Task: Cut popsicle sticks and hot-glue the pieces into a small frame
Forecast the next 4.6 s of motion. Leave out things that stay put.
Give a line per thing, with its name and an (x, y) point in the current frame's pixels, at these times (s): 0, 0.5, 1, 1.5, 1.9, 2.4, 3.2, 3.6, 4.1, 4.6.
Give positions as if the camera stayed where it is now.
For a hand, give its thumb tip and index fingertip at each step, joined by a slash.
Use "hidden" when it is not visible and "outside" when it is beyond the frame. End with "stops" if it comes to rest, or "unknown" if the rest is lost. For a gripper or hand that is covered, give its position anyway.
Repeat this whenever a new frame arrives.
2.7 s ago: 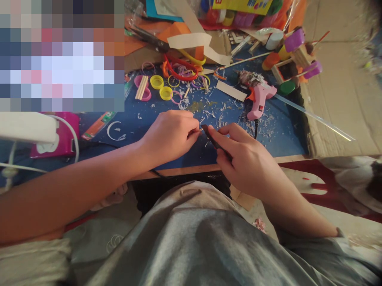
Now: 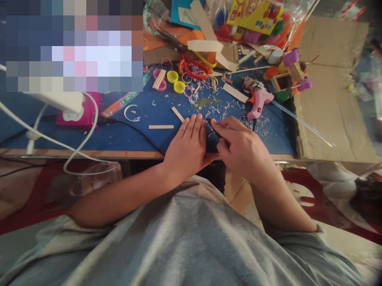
red and black utility knife: (218, 135) (216, 132) (217, 136) (214, 132) (216, 134) (213, 130) (216, 134) stops
right hand: (222, 138)/(206, 123) (221, 136)/(205, 122) (221, 140)/(208, 123) (219, 135)/(206, 120) (221, 139)/(208, 122) (216, 133)/(203, 118) (220, 138)/(205, 122) (219, 133)/(202, 121) (221, 137)/(204, 122) (220, 137)/(204, 122)

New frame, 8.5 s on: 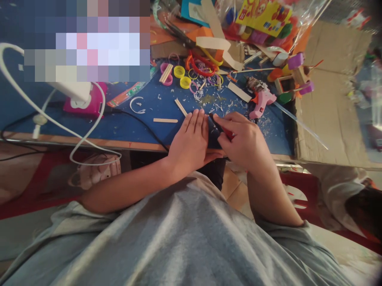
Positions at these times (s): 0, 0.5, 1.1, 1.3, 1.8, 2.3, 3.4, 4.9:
red and black utility knife: (222, 130) (226, 130) (232, 129) (234, 132) (233, 131) (240, 120) (253, 120) (245, 149)
thin popsicle stick piece: hidden (208, 116) (208, 117) (209, 116) (203, 124) (202, 127) (223, 136) (223, 131)
left hand: (221, 154)/(206, 116) (222, 152)/(205, 114) (221, 154)/(206, 117) (219, 155)/(206, 118) (200, 130)/(202, 123) (203, 129)/(201, 129) (226, 138)/(223, 138) (219, 134)/(222, 135)
right hand: (223, 133)/(208, 117) (226, 135)/(212, 117) (231, 133)/(218, 114) (234, 139)/(222, 116) (231, 136)/(226, 114) (240, 130)/(239, 109) (222, 135)/(235, 107) (240, 154)/(226, 136)

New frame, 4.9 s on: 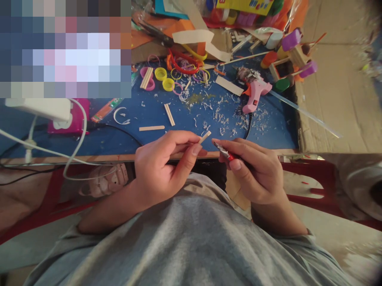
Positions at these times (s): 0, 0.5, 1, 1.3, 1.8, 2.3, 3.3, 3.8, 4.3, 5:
red and black utility knife: (230, 157) (230, 154) (230, 156) (229, 157) (230, 157) (230, 155) (214, 148) (229, 147) (218, 153) (215, 151)
right hand: (225, 163)/(208, 143) (225, 159)/(212, 142) (224, 163)/(210, 143) (224, 163)/(208, 144) (225, 162)/(209, 144) (226, 160)/(208, 143) (219, 156)/(210, 134) (229, 155)/(220, 128) (222, 159)/(211, 136) (220, 159)/(209, 136)

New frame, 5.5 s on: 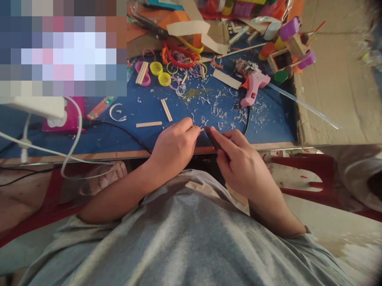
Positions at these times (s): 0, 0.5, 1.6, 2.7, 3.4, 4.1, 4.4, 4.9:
red and black utility knife: (215, 143) (215, 143) (213, 142) (208, 138) (213, 143) (211, 141) (210, 139) (212, 143)
left hand: (196, 133)/(195, 138) (195, 133)/(196, 137) (208, 150)/(201, 125) stops

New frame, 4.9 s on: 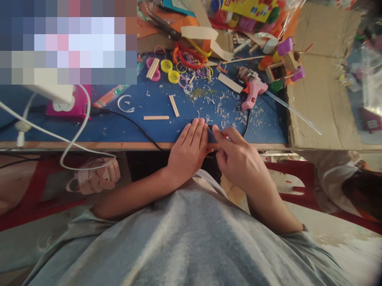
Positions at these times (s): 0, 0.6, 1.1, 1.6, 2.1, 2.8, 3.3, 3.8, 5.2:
red and black utility knife: (215, 139) (211, 135) (212, 134) (215, 136) (215, 135) (213, 136) (233, 137) (238, 122) (234, 145)
thin popsicle stick piece: hidden hidden hidden hidden hidden hidden (209, 127) (204, 115) (216, 141)
left hand: (212, 147)/(207, 125) (209, 146)/(207, 124) (210, 147)/(207, 124) (212, 148)/(207, 125) (212, 148)/(206, 124) (211, 148)/(206, 124) (211, 134)/(202, 123) (200, 116)/(197, 125) (224, 145)/(204, 158)
right hand: (222, 147)/(212, 127) (220, 144)/(208, 123) (220, 143)/(209, 123) (224, 146)/(211, 128) (223, 143)/(209, 127) (221, 142)/(207, 123) (232, 139)/(222, 117) (238, 130)/(232, 101) (222, 144)/(226, 157)

